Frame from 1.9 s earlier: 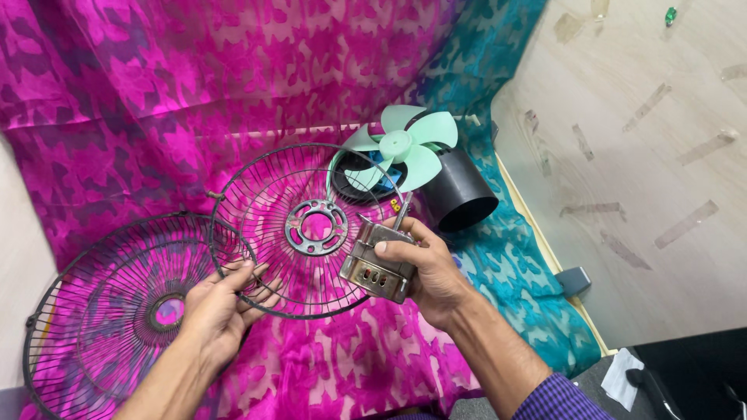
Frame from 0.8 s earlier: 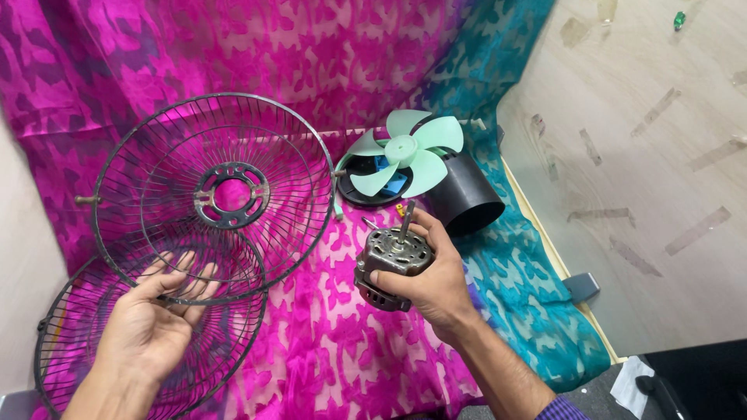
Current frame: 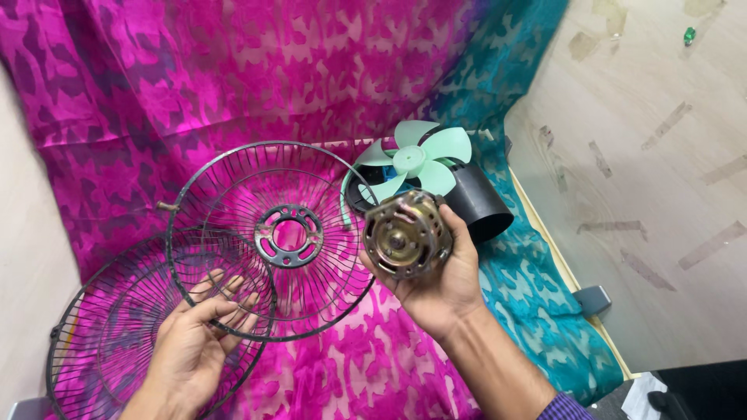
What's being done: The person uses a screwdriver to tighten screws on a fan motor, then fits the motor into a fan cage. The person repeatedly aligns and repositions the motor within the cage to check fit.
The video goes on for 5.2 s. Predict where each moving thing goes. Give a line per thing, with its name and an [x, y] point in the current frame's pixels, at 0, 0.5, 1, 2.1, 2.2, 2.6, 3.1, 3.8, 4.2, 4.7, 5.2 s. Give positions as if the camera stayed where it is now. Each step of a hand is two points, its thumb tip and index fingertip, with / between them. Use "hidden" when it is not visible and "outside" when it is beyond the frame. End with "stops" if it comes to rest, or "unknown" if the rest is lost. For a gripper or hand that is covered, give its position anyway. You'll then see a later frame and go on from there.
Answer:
black wire fan guard with open metal hub: [288, 236] [300, 235] [255, 217] [331, 261] [328, 259] [244, 230] [296, 243] [337, 262] [332, 265] [338, 275] [339, 277]
metal fan motor with shaft: [406, 237] [425, 223] [416, 232] [373, 252] [372, 255] [432, 229] [377, 273] [340, 269] [344, 277] stops
left hand: [228, 306]/[219, 274] [239, 305]/[229, 270] [190, 291]/[178, 264] [253, 310]/[245, 267] [245, 298]/[241, 269] [106, 252]/[142, 255] [124, 251]/[198, 252] [200, 254]/[249, 258] [207, 263]/[255, 260] [238, 271]/[252, 276] [319, 290]/[312, 254]
right hand: [442, 207]/[391, 206] [448, 212]/[390, 212] [444, 221]/[382, 223] [349, 267]/[388, 222] [348, 267]/[386, 224] [403, 233]/[444, 199] [352, 290]/[387, 240] [326, 302]/[337, 258] [438, 223]/[413, 229] [417, 238]/[409, 234] [414, 241]/[421, 229]

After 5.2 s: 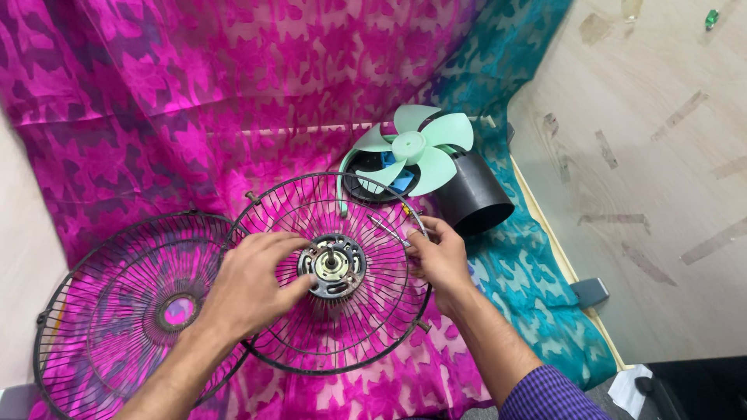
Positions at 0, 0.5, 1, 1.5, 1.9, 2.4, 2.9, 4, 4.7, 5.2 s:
left hand: [310, 280]/[304, 243] [327, 314]/[315, 240] [325, 311]/[301, 240] [327, 310]/[303, 237] [328, 310]/[313, 235] [328, 313]/[309, 243] [324, 309]/[311, 237] [241, 266]/[252, 261] [249, 283]/[236, 263] [338, 272]/[323, 246]
right hand: [411, 229]/[418, 217] [356, 280]/[357, 241] [355, 282]/[366, 234] [356, 281]/[370, 225] [357, 284]/[357, 246] [357, 287]/[355, 253] [358, 282]/[358, 249] [413, 250]/[416, 212] [408, 245]/[409, 206] [417, 235]/[410, 236]

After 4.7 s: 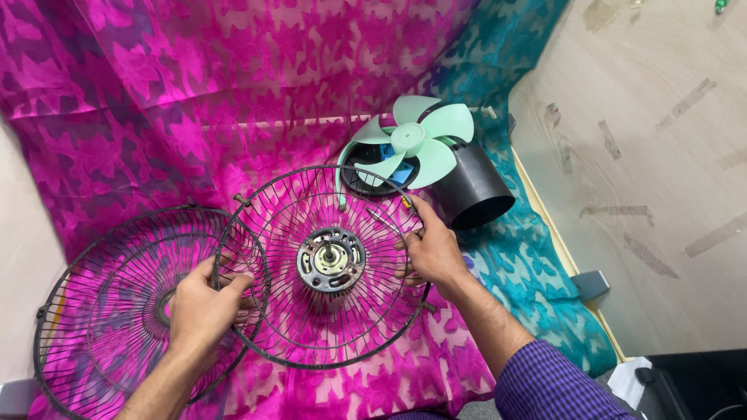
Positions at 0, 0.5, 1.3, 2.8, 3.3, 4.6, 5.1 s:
left hand: [247, 276]/[234, 256] [336, 264]/[321, 238] [323, 278]/[315, 225] [342, 295]/[322, 228] [346, 284]/[311, 224] [328, 309]/[327, 223] [340, 304]/[321, 220]
right hand: [408, 237]/[408, 198] [416, 226]/[409, 228] [360, 289]/[358, 249] [340, 298]/[352, 245] stops

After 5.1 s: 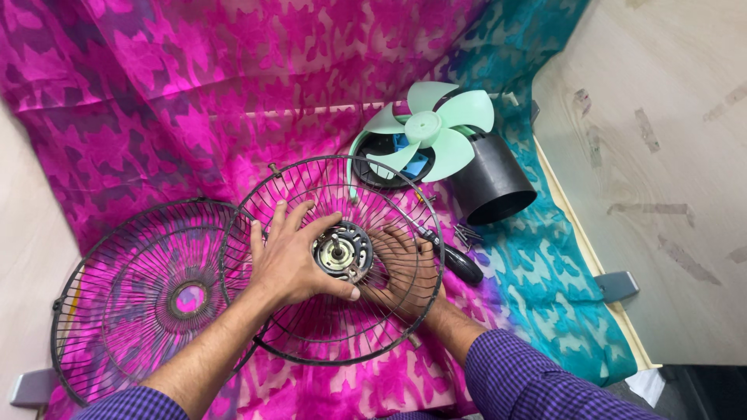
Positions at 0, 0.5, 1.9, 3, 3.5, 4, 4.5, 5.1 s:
left hand: [353, 302]/[334, 214] [354, 299]/[320, 199] [355, 301]/[316, 211] [352, 300]/[322, 209] stops

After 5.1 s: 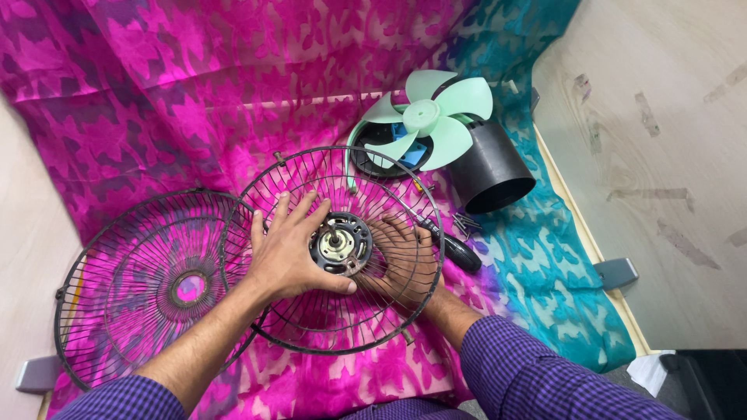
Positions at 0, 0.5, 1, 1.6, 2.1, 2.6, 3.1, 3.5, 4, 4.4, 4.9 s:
left hand: [350, 295]/[322, 202] [337, 301]/[330, 204] [334, 300]/[333, 199] [227, 247]/[208, 229] [259, 251]/[250, 220] [257, 246]/[249, 220] [260, 248]/[251, 223] [257, 245]/[247, 219] [259, 250]/[250, 225] stops

